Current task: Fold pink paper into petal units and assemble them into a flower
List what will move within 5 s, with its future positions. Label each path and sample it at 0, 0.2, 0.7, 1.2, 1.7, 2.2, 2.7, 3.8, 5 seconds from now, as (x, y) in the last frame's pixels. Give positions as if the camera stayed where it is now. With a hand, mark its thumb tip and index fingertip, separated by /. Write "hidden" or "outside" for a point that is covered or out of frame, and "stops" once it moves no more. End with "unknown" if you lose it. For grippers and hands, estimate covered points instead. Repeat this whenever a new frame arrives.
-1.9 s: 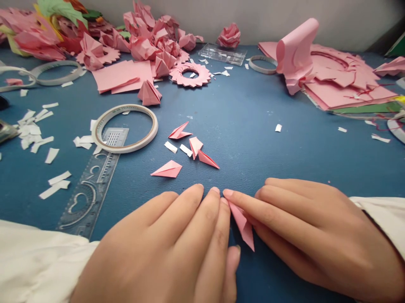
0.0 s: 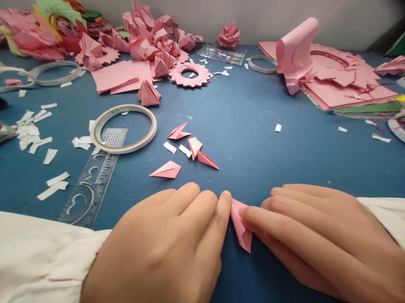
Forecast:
left hand: (216, 212)/(223, 213) (218, 222)/(224, 212) (215, 232)/(224, 212) (216, 227)/(218, 244) (213, 231)/(219, 235) (210, 230)/(214, 258) (213, 225)/(220, 236) (218, 220)/(222, 213) (206, 254)/(225, 259)
right hand: (254, 226)/(231, 218) (240, 236)/(216, 214) (233, 229)/(222, 226) (238, 225)/(238, 239) (239, 214)/(266, 264) (250, 238)/(229, 237) (246, 239)/(240, 247) outside/(248, 259) (245, 248)/(233, 246)

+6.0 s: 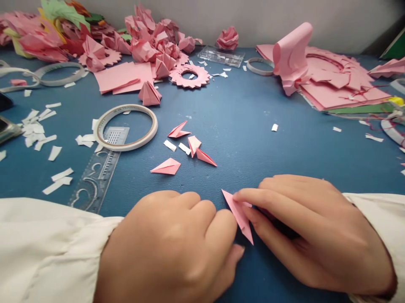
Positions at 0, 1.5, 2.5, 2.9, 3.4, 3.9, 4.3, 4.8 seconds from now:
small folded pink paper petal: (240, 216) (233, 212) (238, 229) (236, 217) (235, 221) (237, 224) (235, 226) (233, 227)
left hand: (224, 220)/(209, 258) (250, 216)/(230, 216) (191, 217)/(221, 234) (199, 195)/(204, 239) (235, 205)/(229, 197) (246, 209)/(240, 188) (247, 210)/(243, 186) (218, 197)/(227, 198)
right hand: (244, 202)/(233, 206) (240, 217)/(219, 208) (250, 209)/(241, 224) (249, 207)/(273, 244) (243, 213)/(250, 236) (253, 226)/(229, 234) (255, 220)/(232, 228) (262, 221)/(227, 227)

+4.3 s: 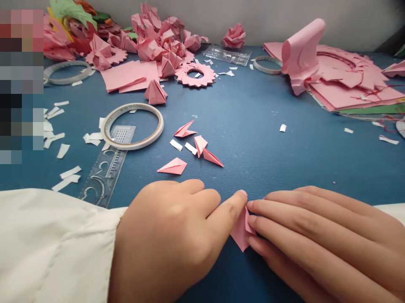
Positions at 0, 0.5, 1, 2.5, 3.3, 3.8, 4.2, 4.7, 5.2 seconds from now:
small folded pink paper petal: (243, 227) (243, 229) (243, 228) (237, 219) (237, 219) (238, 218) (238, 218) (238, 219) (239, 221)
left hand: (257, 212)/(251, 187) (228, 198)/(235, 199) (235, 209)/(238, 210) (267, 266)/(236, 247) (219, 231)/(207, 273) (268, 255)/(241, 228) (281, 266)/(241, 227) (278, 257)/(237, 230) (224, 233)/(209, 264)
right hand: (264, 223)/(241, 230) (274, 224)/(237, 228) (272, 227)/(243, 233) (252, 208)/(239, 206) (257, 225)/(231, 204) (236, 262)/(236, 218) (245, 234)/(237, 220) (251, 225)/(238, 210) (253, 219)/(230, 209)

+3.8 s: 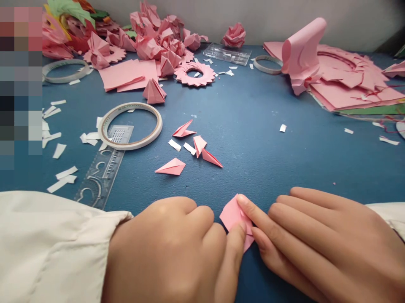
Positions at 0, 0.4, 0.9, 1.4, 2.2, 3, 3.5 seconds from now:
left hand: (267, 258)/(240, 230) (280, 269)/(240, 229) (278, 260)/(236, 232) (223, 235)/(207, 267) (238, 236)/(218, 246) (261, 257)/(234, 225) (219, 231)/(214, 246)
right hand: (234, 265)/(235, 220) (244, 236)/(236, 221) (250, 227)/(237, 212) (252, 221)/(229, 211) (252, 266)/(228, 230) (236, 239)/(228, 216) (238, 300)/(235, 236)

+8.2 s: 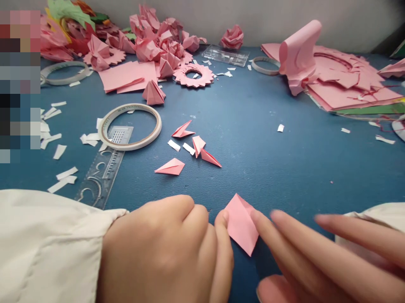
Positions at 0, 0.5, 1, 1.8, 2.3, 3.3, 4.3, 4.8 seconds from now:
left hand: (213, 222)/(204, 263) (240, 227)/(239, 213) (261, 228)/(249, 191) (205, 223)/(234, 197) (268, 246)/(254, 189) (248, 244)/(249, 200) (274, 262)/(258, 199) (273, 259)/(255, 198)

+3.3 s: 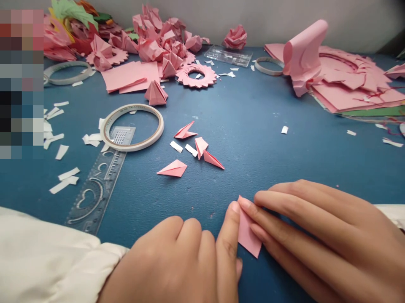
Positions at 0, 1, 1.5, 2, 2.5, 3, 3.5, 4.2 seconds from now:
left hand: (251, 248)/(252, 203) (279, 268)/(262, 202) (278, 264)/(259, 202) (227, 229)/(236, 225) (225, 231)/(232, 228) (227, 232)/(230, 226) (220, 228)/(229, 222) (219, 230)/(235, 224)
right hand: (261, 218)/(233, 213) (255, 225)/(242, 228) (236, 277)/(237, 232) (262, 228)/(230, 216) (252, 218)/(230, 209) (252, 227)/(233, 206) (245, 247)/(230, 215) (244, 232)/(227, 209)

